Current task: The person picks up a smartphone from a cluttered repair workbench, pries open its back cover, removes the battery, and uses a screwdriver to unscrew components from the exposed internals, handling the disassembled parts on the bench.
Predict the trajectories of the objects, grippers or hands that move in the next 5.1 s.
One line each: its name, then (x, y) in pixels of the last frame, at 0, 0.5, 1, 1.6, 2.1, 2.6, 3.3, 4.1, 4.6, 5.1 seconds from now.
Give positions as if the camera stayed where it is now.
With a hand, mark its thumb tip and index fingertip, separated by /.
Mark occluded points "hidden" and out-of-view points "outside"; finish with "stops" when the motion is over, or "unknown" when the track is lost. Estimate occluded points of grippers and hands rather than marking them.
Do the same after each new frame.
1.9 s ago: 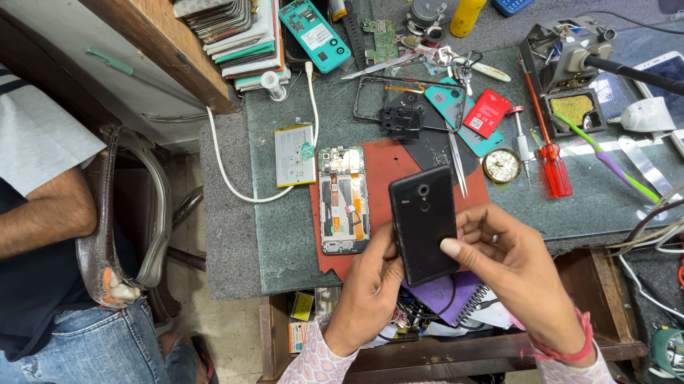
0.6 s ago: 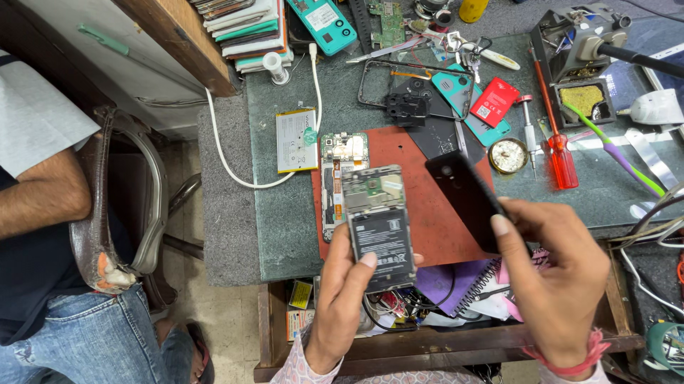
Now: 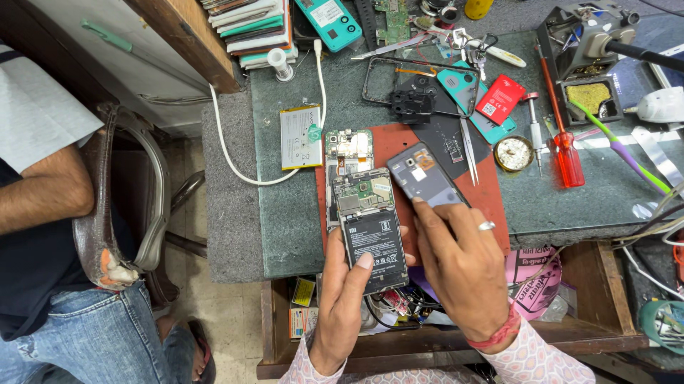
black smartphone body: (371, 230) (406, 238) (420, 246) (423, 257) (421, 262) (427, 270) (413, 253) (423, 257) (429, 259) (431, 263)
black Mi battery: (375, 249) (406, 257) (418, 265) (421, 276) (420, 280) (424, 290) (411, 271) (422, 275) (429, 273) (433, 286)
left hand: (367, 255)/(373, 218) (393, 256)/(403, 229) (408, 262)/(416, 236) (409, 272)/(421, 242) (405, 275)/(422, 241) (408, 278)/(431, 248) (396, 265)/(413, 236) (409, 261)/(421, 247) (398, 267)/(428, 243) (393, 265)/(422, 240)
right hand: (422, 229)/(417, 198) (435, 249)/(433, 221) (460, 248)/(457, 228) (480, 257)/(463, 244) (482, 263)/(470, 247) (478, 268)/(472, 261) outside (451, 310)/(471, 261) (433, 311)/(451, 243) (426, 308)/(459, 256)

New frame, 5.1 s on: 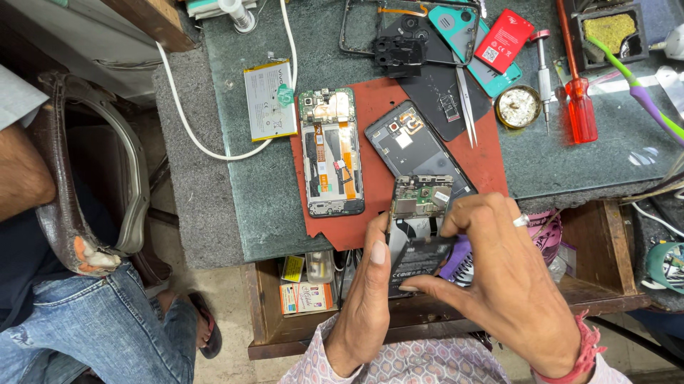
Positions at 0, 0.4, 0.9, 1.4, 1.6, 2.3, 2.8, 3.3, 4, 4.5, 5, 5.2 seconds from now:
black smartphone body: (419, 235) (396, 229) (387, 225) (382, 223) (337, 186) (329, 151) stops
black Mi battery: (421, 260) (472, 254) (497, 219) (493, 225) (491, 228) (483, 229) (458, 217) (428, 238) (431, 241) (422, 253) (431, 266) (431, 271)
left hand: (374, 242)/(409, 209) (355, 230)/(398, 206) (381, 240)/(384, 201) (374, 238)/(382, 202) (329, 203)/(326, 159) (319, 171)/(292, 110) (331, 197)/(320, 166) (411, 248)/(411, 243) (416, 251)/(409, 252) (427, 262)/(419, 248) (438, 272)/(425, 260) (441, 277)/(426, 267)
right hand: (414, 283)/(449, 226) (476, 270)/(485, 245) (501, 221)/(489, 207) (500, 222)/(484, 209) (503, 220)/(483, 209) (495, 227)/(481, 205) (479, 230)/(468, 194) (450, 250)/(443, 236) (449, 252)/(450, 236) (449, 258)/(445, 243) (446, 261)/(451, 250) (444, 265)/(451, 255)

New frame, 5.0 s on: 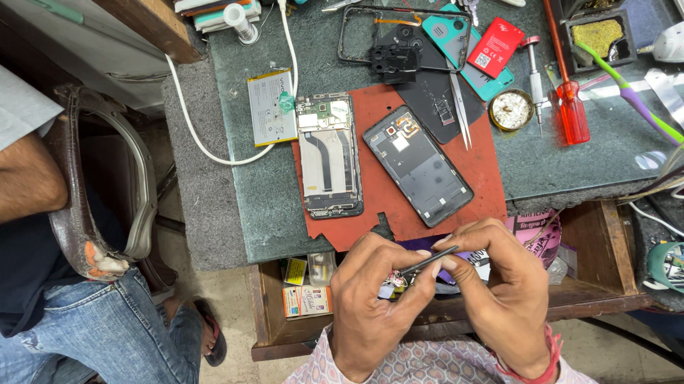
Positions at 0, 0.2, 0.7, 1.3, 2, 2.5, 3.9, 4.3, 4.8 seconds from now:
black smartphone body: (328, 153) (328, 153) (328, 153) (328, 153) (328, 153) (325, 148) (314, 150) (297, 148) (297, 146)
black Mi battery: (427, 261) (429, 267) (428, 257) (419, 254) (401, 240) (425, 158) (367, 143) stops
left hand: (435, 268)/(421, 256) (437, 272)/(422, 262) (428, 264)/(418, 251) (420, 253)/(414, 251) (396, 243)/(398, 255) (359, 202)/(315, 167) (323, 199)/(248, 162) (274, 201)/(236, 163) (276, 204)/(229, 164)
right hand: (444, 258)/(447, 247) (442, 262)/(448, 252) (445, 261)/(446, 249) (442, 262)/(440, 243) (449, 249)/(443, 216) (466, 190)/(474, 150) (421, 219)/(446, 162) (347, 183)/(341, 158) (322, 165)/(324, 157)

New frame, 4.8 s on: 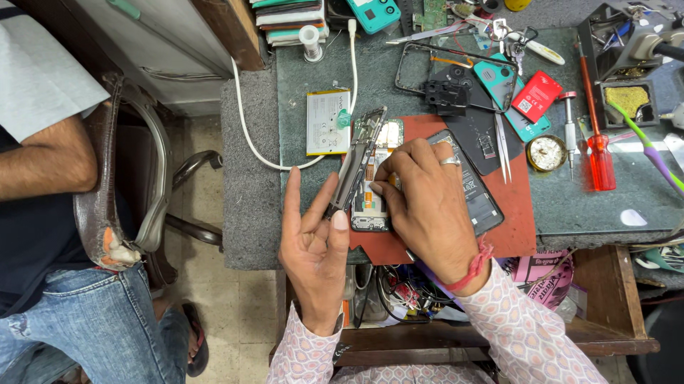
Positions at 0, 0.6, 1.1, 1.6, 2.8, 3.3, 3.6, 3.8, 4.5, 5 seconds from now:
black smartphone body: (356, 163) (357, 163) (356, 164) (354, 166) (349, 165) (351, 168) (352, 170) (371, 178) (433, 206) (436, 204)
black phone back cover: (468, 183) (468, 183) (468, 183) (468, 183) (449, 179) (466, 178) (474, 165) (479, 152) (484, 142) (484, 142)
black Mi battery: (470, 183) (470, 183) (470, 183) (470, 183) (449, 173) (464, 173) (470, 159) (477, 141) (481, 134) (481, 134)
silver precision screwdriver: (570, 133) (570, 133) (570, 133) (570, 133) (570, 133) (570, 133) (570, 133) (570, 133) (570, 133) (576, 118)
small SIM tray with red card: hidden hidden hidden (487, 217) hidden (493, 195) (501, 182) (508, 166) (516, 158) (516, 158)
metal tweezers: (502, 146) (502, 146) (502, 146) (502, 146) (502, 146) (502, 146) (516, 128) (520, 121) (524, 115) (524, 115)
teal phone back panel: (508, 97) (508, 97) (508, 97) (508, 97) (508, 97) (508, 97) (507, 93) (511, 86) (521, 80) (521, 80)
red battery: (537, 96) (537, 96) (537, 96) (537, 96) (537, 96) (537, 96) (535, 93) (539, 87) (548, 81) (548, 81)
dark grey flat back panel: (478, 134) (478, 134) (478, 134) (478, 134) (478, 134) (478, 134) (485, 115) (491, 107) (502, 101) (502, 101)
left hand: (340, 216)/(292, 172) (338, 215)/(290, 173) (339, 216)/(286, 174) (338, 219)/(283, 174) (334, 220)/(278, 179) (342, 223)/(280, 182) (343, 225)/(280, 183) (364, 232)/(298, 184) (428, 260)/(418, 201) (424, 256)/(425, 206)
right hand: (381, 184)/(386, 177) (388, 199)/(389, 185) (386, 200)/(391, 184) (492, 218)/(498, 203) (428, 216)/(458, 183) (463, 220)/(515, 190) (470, 204)/(528, 177) (477, 187)/(538, 158) (599, 141)/(609, 130) (581, 131)/(599, 118)

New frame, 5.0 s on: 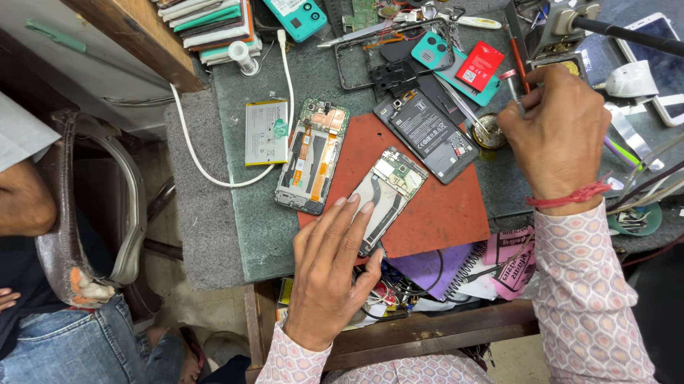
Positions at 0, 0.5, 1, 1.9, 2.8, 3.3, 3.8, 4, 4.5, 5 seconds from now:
black smartphone body: (385, 199) (381, 190) (381, 187) (382, 183) (381, 185) (387, 183) (386, 182) (386, 182) stops
silver precision screwdriver: (515, 96) (482, 177) (452, 190) (424, 190) (420, 183) (417, 188) (422, 179) (420, 179) (433, 185) (426, 171)
left hand: (378, 253)/(366, 205) (390, 226)/(386, 197) (391, 215)/(389, 192) (392, 215)/(390, 188) (393, 215)/(389, 189) (402, 211)/(394, 185) (403, 209)/(396, 186) (402, 210)/(393, 187) (396, 205)/(390, 192) (378, 197)/(378, 184)
right hand: (518, 108)/(532, 93) (485, 181)/(494, 171) (441, 197)/(470, 156) (417, 197)/(427, 162) (434, 190)/(419, 162) (424, 189)/(416, 161) (430, 179)/(421, 153) (415, 190)/(423, 146) (423, 191)/(451, 147) (421, 179)/(436, 135)

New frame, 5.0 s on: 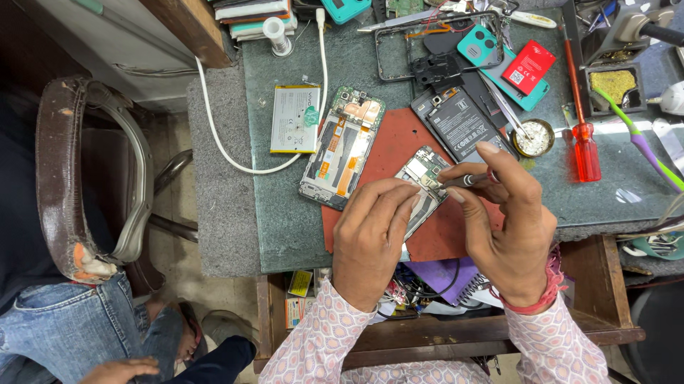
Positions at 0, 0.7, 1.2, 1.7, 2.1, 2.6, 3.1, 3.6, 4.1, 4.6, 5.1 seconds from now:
silver precision screwdriver: (467, 180) (461, 182) (442, 190) (450, 196) (449, 192) (452, 182) (466, 189) (462, 175) (455, 172) (453, 173) (434, 175)
right hand: (459, 187)/(488, 144) (455, 187)/(478, 149) (452, 203)/(447, 171) (450, 190)/(452, 163) (457, 187)/(452, 159) (458, 188)/(462, 151) (457, 193)/(496, 151) (454, 180)/(488, 141) (448, 176)/(475, 140) (445, 178)/(470, 143) (427, 176)/(431, 148)

